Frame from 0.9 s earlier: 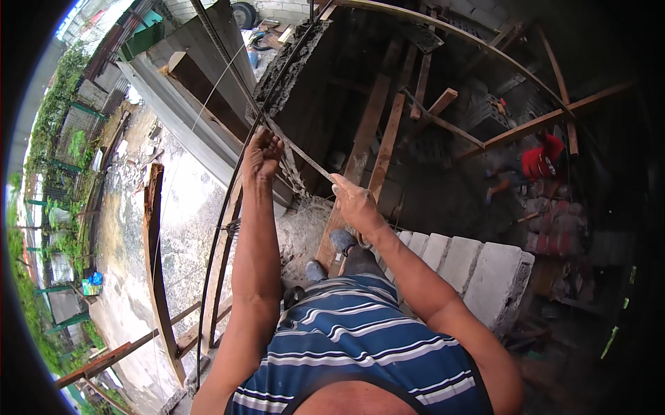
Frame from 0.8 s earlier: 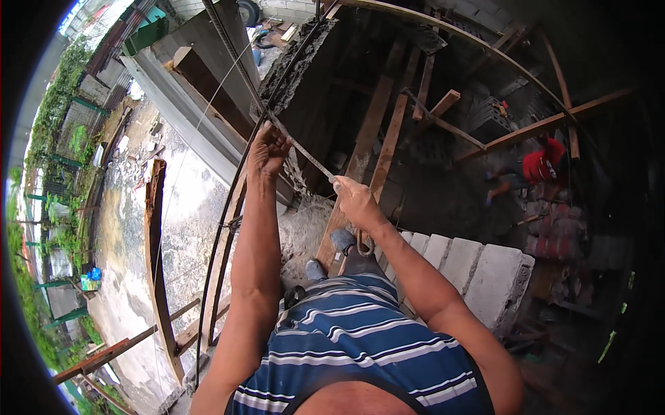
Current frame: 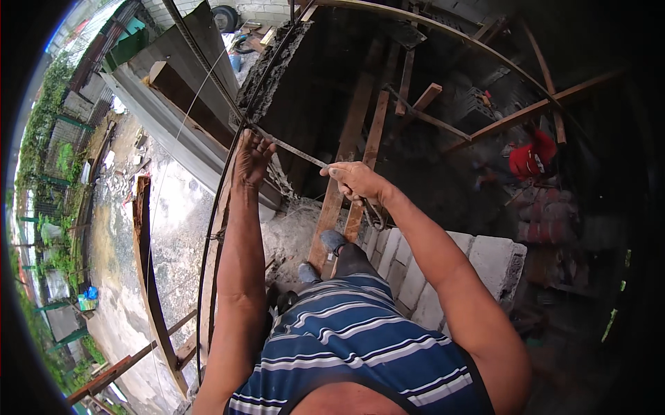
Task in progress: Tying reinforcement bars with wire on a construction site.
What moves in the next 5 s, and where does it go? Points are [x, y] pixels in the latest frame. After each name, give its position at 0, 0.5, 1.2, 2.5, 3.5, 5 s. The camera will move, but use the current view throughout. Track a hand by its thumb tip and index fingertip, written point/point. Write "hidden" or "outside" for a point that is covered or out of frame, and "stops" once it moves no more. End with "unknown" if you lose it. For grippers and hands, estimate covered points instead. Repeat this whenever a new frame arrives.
rebar tying hook with loop handle: [320, 165] [322, 156] [303, 185] [296, 196] [300, 188] [275, 217]
left hand: [246, 129]/[251, 129] [236, 130]/[241, 131] [240, 130]/[245, 129] [245, 123]/[248, 135] [249, 122]/[251, 129] [259, 136]/[254, 143]
right hand: [333, 169]/[325, 172] [347, 180]/[348, 154] [316, 207]/[319, 189] [305, 222]/[314, 221] [317, 202]/[321, 194] [272, 241]/[286, 245]

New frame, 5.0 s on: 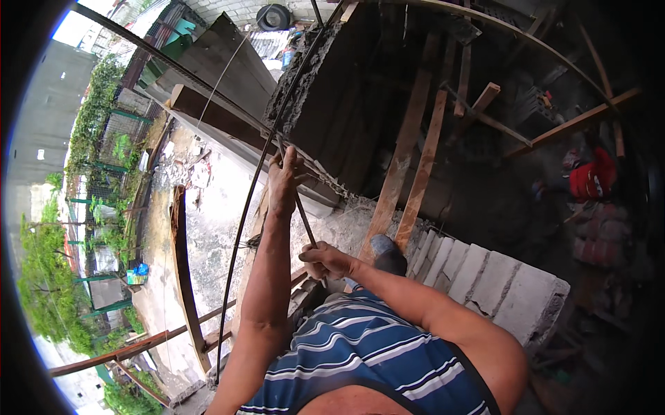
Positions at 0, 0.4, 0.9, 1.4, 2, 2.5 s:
rebar tying hook with loop handle: [308, 228] [339, 206] [365, 160] [348, 184] [333, 190] [325, 215]
left hand: [292, 147]/[291, 152] [225, 228]/[222, 220] [231, 249]/[221, 239] [235, 249]/[223, 239] [236, 251]/[227, 243] [243, 251]/[232, 243]
right hand: [302, 252]/[316, 257] [351, 224]/[352, 232] [384, 169]/[400, 177] [369, 191]/[375, 219] [344, 213]/[329, 231] [333, 255]/[340, 256]

